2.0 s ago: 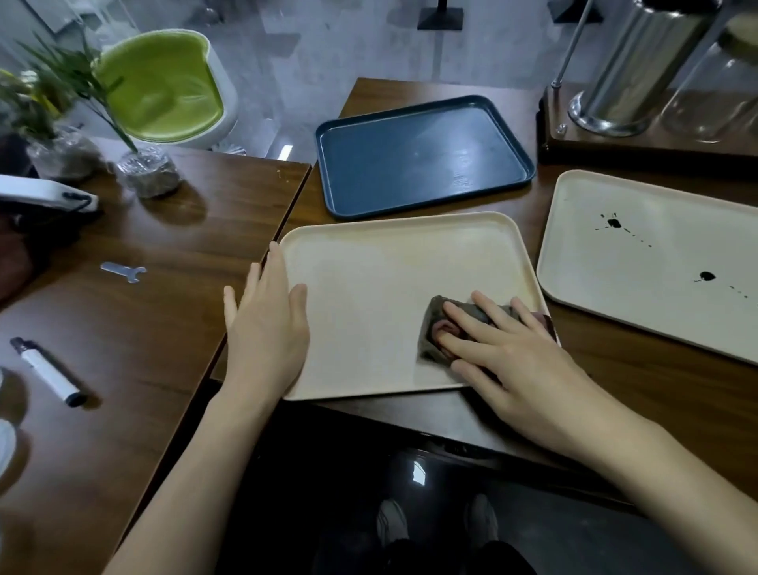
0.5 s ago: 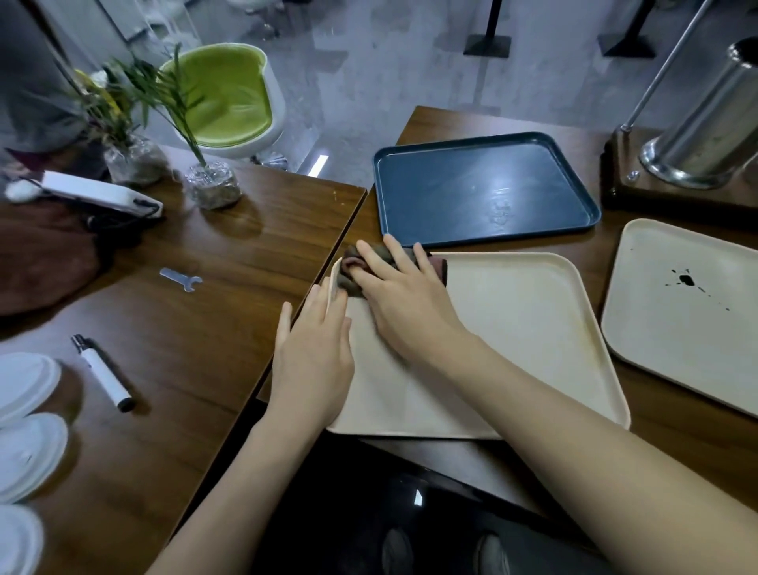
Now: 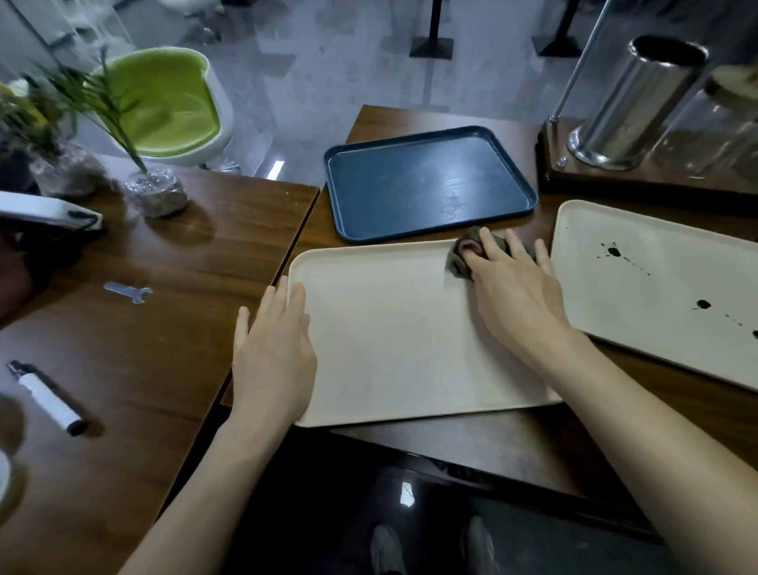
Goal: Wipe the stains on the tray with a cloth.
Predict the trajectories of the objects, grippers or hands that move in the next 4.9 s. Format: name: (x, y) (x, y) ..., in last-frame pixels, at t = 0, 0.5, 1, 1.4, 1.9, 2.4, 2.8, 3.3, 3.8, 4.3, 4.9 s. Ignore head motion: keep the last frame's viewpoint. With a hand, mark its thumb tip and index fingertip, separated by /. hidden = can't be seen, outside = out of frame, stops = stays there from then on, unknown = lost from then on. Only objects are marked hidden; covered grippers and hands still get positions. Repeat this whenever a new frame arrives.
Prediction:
gray and purple cloth: (478, 251) (498, 333) (494, 279) (509, 329) (487, 295) (455, 351) (454, 369) (446, 293) (453, 263) (441, 315) (421, 302)
left hand: (295, 316)/(293, 282) (312, 310)/(306, 280) (441, 355)/(442, 305) (438, 349)/(439, 297) (431, 344)/(439, 299) (397, 331)/(419, 288) (415, 326)/(419, 313) (362, 256)/(372, 236) (362, 235)/(385, 223) (382, 339)/(393, 333) (383, 287)/(384, 279)
right hand: (490, 276)/(466, 253) (501, 378)/(480, 331) (494, 319)/(488, 277) (514, 399)/(504, 336) (506, 324)/(471, 288) (452, 379)/(442, 326) (430, 315)/(431, 304) (517, 243)/(485, 233) (490, 236)/(489, 229) (486, 331)/(479, 324) (462, 312)/(431, 296)

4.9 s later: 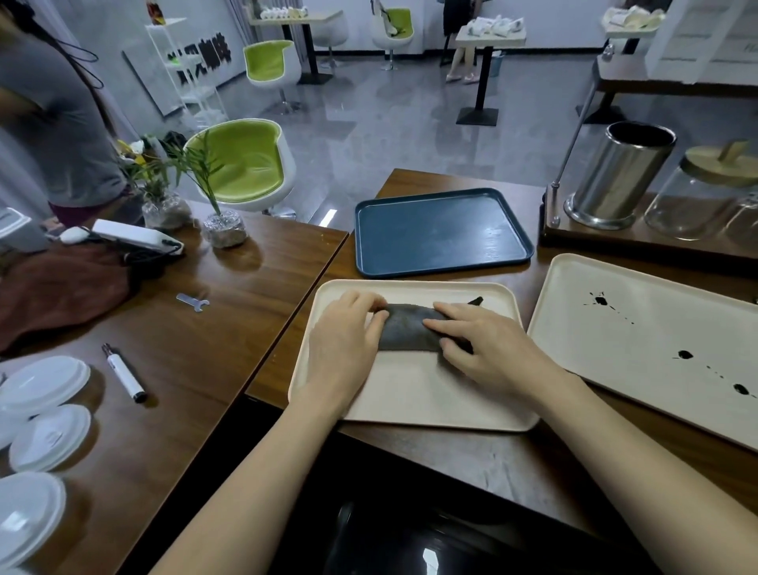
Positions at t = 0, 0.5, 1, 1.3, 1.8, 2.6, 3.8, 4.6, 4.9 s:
gray and purple cloth: (413, 327) (413, 332) (607, 344) (617, 358) (589, 371) (578, 363) (599, 358) (595, 299) (599, 298)
left hand: (382, 311)/(384, 305) (380, 317)/(395, 295) (549, 333)/(547, 315) (542, 361)/(552, 353) (600, 395)/(552, 324) (592, 397)/(534, 318) (573, 380)/(554, 303) (573, 382)/(547, 300) (574, 380)/(546, 301)
right hand: (447, 338)/(425, 324) (424, 361)/(407, 333) (621, 378)/(603, 344) (630, 369)/(602, 337) (600, 394)/(571, 380) (588, 395)/(544, 366) (601, 382)/(571, 349) (593, 318)/(572, 284) (604, 316)/(575, 283)

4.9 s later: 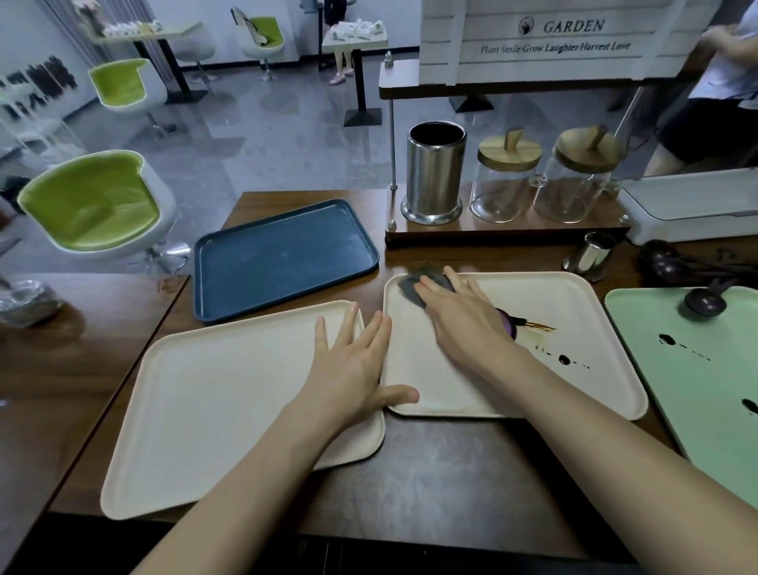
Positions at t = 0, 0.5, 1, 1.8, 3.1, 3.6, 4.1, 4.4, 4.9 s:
gray and purple cloth: (438, 293) (482, 294) (419, 367) (443, 327) (461, 328) (563, 305) (534, 295) (423, 287) (519, 295)
left hand: (417, 385)/(387, 309) (419, 390)/(388, 309) (415, 412)/(388, 315) (416, 412)/(392, 314) (422, 388)/(396, 307) stops
right hand: (445, 310)/(417, 283) (478, 308)/(463, 287) (434, 386)/(388, 376) (442, 347)/(415, 317) (443, 346)/(432, 304) (551, 325)/(541, 288) (527, 312)/(525, 289) (418, 306)/(408, 285) (519, 320)/(507, 292)

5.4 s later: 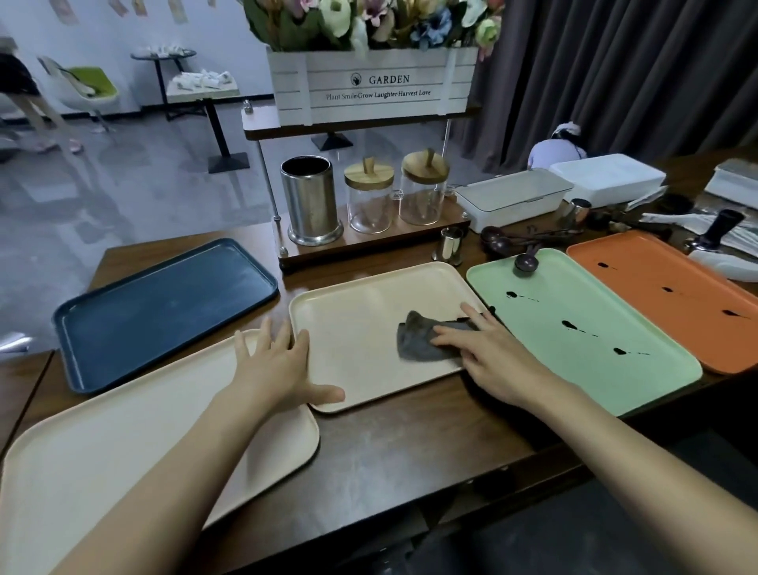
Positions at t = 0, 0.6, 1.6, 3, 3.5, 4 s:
gray and purple cloth: (429, 337) (420, 300) (387, 286) (386, 311) (385, 333) (379, 326)
left hand: (342, 388)/(308, 325) (400, 371)/(354, 323) (400, 372)/(355, 324) (351, 318)/(348, 310) (348, 318)/(332, 314) (353, 325)/(352, 307)
right hand: (462, 350)/(431, 337) (429, 321)/(433, 295) (395, 301)/(397, 283) (424, 301)/(415, 302) (411, 318)/(409, 305) (403, 313)/(395, 315)

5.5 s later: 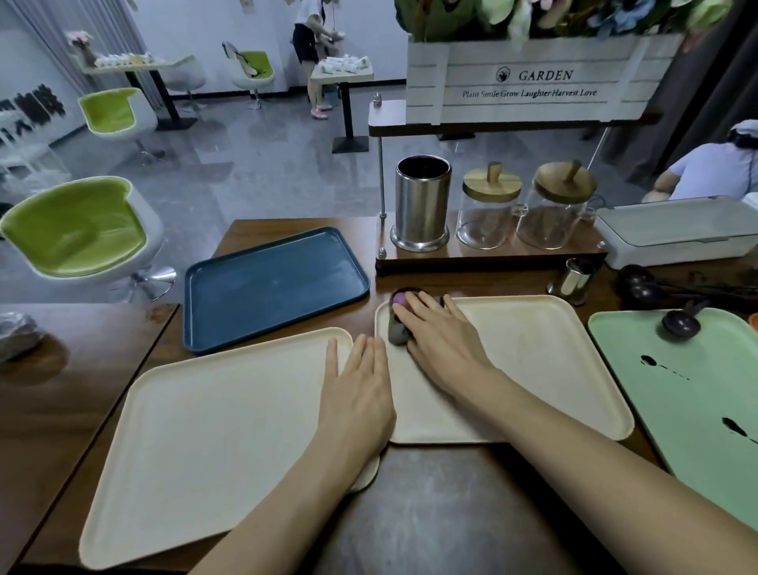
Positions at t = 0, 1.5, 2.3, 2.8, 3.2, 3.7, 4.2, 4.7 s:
gray and purple cloth: (406, 314) (520, 312) (429, 357) (477, 369) (577, 391) (568, 374) (533, 304) (533, 305)
left hand: (374, 378)/(376, 327) (381, 376)/(382, 334) (375, 376)/(378, 338) (398, 373)/(381, 338) (412, 377)/(381, 336) (485, 411)/(463, 346) stops
right hand: (417, 340)/(402, 309) (520, 339)/(507, 310) (435, 398)/(424, 357) (471, 396)/(463, 360) (579, 409)/(571, 368) (565, 390)/(566, 356) (529, 321)/(540, 290) (528, 324)/(526, 292)

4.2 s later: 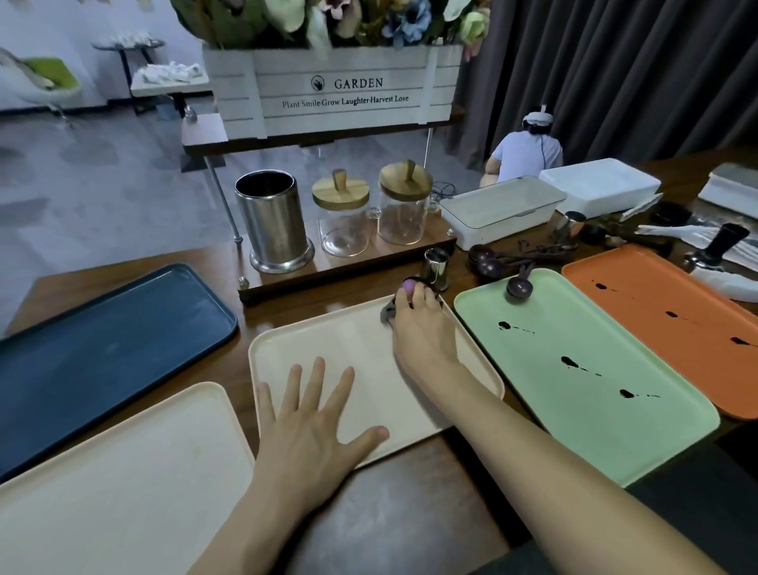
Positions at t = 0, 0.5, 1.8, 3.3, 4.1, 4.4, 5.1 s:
gray and purple cloth: (405, 300) (405, 301) (313, 377) (515, 383) (538, 350) (502, 308) (557, 390)
left hand: (382, 428)/(351, 358) (382, 427)/(349, 361) (319, 469)/(249, 382) (444, 425)/(394, 362) (556, 430)/(522, 381) (554, 430)/(525, 382) (564, 448)/(535, 394)
right hand: (405, 316)/(409, 284) (405, 320)/(397, 290) (330, 388)/(301, 368) (535, 395)/(504, 369) (553, 361)/(522, 339) (515, 319)/(493, 302) (574, 404)/(536, 376)

